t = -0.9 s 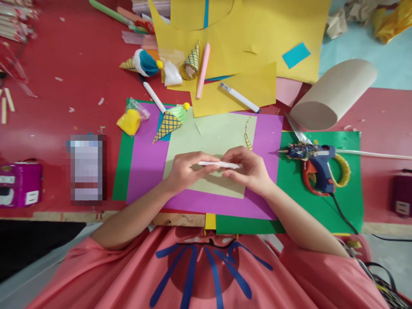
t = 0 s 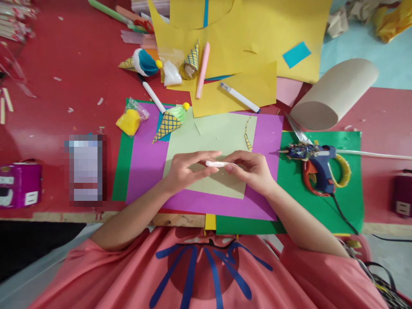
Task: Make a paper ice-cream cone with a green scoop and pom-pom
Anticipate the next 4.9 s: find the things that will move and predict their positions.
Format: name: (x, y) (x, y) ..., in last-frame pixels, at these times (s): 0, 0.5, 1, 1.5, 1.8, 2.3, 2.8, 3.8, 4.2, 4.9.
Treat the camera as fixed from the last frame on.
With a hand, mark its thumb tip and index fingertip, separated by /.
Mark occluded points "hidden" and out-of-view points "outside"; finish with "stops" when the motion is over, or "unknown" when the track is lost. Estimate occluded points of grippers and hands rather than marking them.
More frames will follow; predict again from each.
left hand: (218, 172)/(221, 153) (221, 176)/(222, 151) (219, 172)/(224, 162) (218, 168)/(219, 164) (221, 174)/(220, 160) (218, 166)/(217, 158) (221, 175)/(221, 157) (216, 165)/(216, 157) (221, 170)/(222, 162) (220, 169)/(219, 166)
right hand: (224, 165)/(221, 165) (224, 166)/(219, 163) (221, 167)/(217, 162) (222, 169)/(221, 158) (223, 169)/(221, 165) (226, 165)/(223, 160) (225, 169)/(221, 165) (222, 167)/(223, 154) (225, 165)/(222, 164) (224, 168)/(220, 165)

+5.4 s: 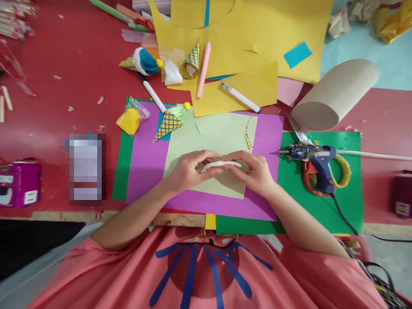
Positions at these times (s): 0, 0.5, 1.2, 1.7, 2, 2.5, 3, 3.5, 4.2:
left hand: (222, 170)/(220, 162) (220, 166)/(219, 162) (221, 169)/(223, 170) (218, 162)/(217, 175) (224, 168)/(220, 178) (222, 167)/(221, 181) (223, 164)/(221, 182) (222, 164)/(221, 177) (222, 164)/(222, 178)
right hand: (225, 165)/(221, 162) (226, 165)/(220, 161) (225, 167)/(221, 164) (225, 167)/(221, 164) (224, 172)/(218, 156) (223, 176)/(219, 157) (228, 168)/(218, 148) (224, 171)/(219, 159) (224, 169)/(217, 164)

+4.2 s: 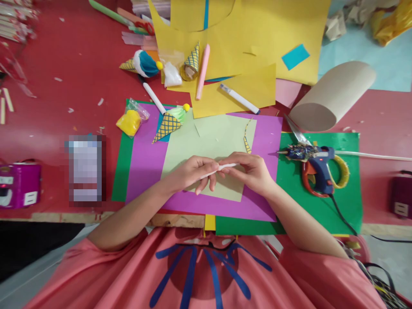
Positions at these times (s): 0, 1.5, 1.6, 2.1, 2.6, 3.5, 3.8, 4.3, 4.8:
white clay strip: (219, 168) (218, 162) (218, 165) (218, 166) (221, 163) (221, 161) (226, 167) (230, 158) (230, 155)
paper ice-cream cone with green scoop: (171, 123) (171, 123) (171, 123) (171, 123) (171, 123) (171, 123) (171, 123) (176, 120) (199, 136)
left hand: (221, 165)/(221, 179) (216, 167)/(216, 161) (217, 167)/(216, 165) (218, 168)/(217, 166) (217, 168)/(216, 158) (211, 164)/(213, 158) (210, 163)/(214, 153) (181, 129)/(181, 110) (196, 133)/(193, 118)
right hand: (223, 170)/(216, 165) (226, 165)/(224, 162) (223, 171)/(220, 158) (219, 173)/(215, 166) (222, 165)/(219, 163) (225, 168)/(221, 165) (224, 174)/(215, 167) (228, 161)/(222, 151) (233, 158)/(227, 152)

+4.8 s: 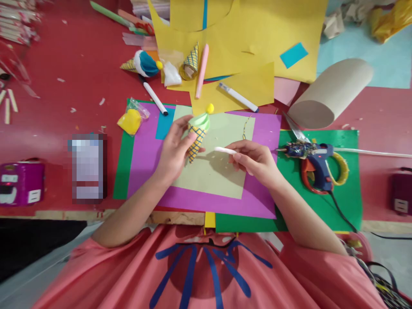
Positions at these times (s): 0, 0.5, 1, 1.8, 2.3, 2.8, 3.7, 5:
white clay strip: (229, 152) (233, 148) (229, 151) (226, 154) (225, 157) (220, 156) (219, 157) (219, 161)
paper ice-cream cone with green scoop: (198, 134) (220, 154) (219, 155) (217, 154) (213, 156) (213, 157) (211, 158) (215, 157)
left hand: (196, 130)/(193, 116) (225, 154)/(220, 140) (226, 160)/(221, 135) (221, 154)/(221, 136) (212, 145)/(220, 137) (208, 142)/(225, 139) (202, 134)/(229, 144) (207, 135)/(219, 143)
right hand: (232, 155)/(227, 150) (239, 148)/(234, 148) (234, 152)/(229, 150) (230, 156)/(226, 153) (225, 163)/(225, 151) (225, 162)/(224, 158) (226, 164)/(225, 158) (224, 165)/(227, 162)

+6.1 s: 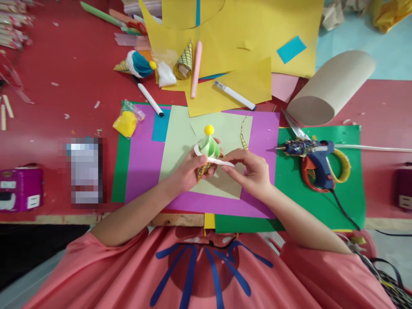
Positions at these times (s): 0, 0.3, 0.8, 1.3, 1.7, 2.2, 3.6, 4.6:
white clay strip: (214, 160) (213, 159) (215, 163) (215, 163) (215, 166) (214, 168) (219, 172) (217, 165)
paper ice-cream cone with green scoop: (207, 154) (205, 154) (208, 154) (211, 153) (209, 156) (209, 156) (216, 157) (213, 152)
left hand: (208, 154)/(221, 138) (203, 149)/(220, 153) (204, 155)/(218, 142) (211, 167)/(223, 141) (207, 164)/(223, 148) (203, 166)/(221, 147) (205, 165)/(223, 144) (206, 158)/(219, 140)
right hand: (222, 168)/(224, 163) (223, 166)/(223, 162) (225, 163)/(226, 159) (224, 166)/(231, 161) (225, 166)/(227, 162) (225, 166)/(226, 162) (230, 159)/(233, 156) (228, 162)/(228, 154)

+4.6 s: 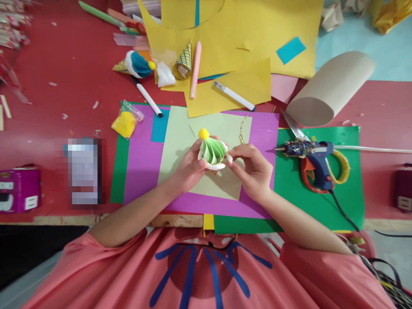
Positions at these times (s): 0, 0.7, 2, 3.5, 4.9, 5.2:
white clay strip: (216, 167) (221, 168) (222, 162) hidden (216, 155) (223, 156)
paper ice-cream cone with green scoop: (212, 153) (212, 157) (211, 169) (220, 160) stops
left hand: (204, 159)/(218, 141) (215, 172)/(216, 142) (227, 189)/(220, 154) (211, 162)/(226, 146) (213, 172)/(217, 145) (212, 162)/(220, 153)
right hand: (227, 163)/(227, 155) (225, 168)/(229, 159) (225, 165)/(225, 158) (212, 169)/(221, 156) (212, 173)/(210, 154) (210, 179)/(212, 152)

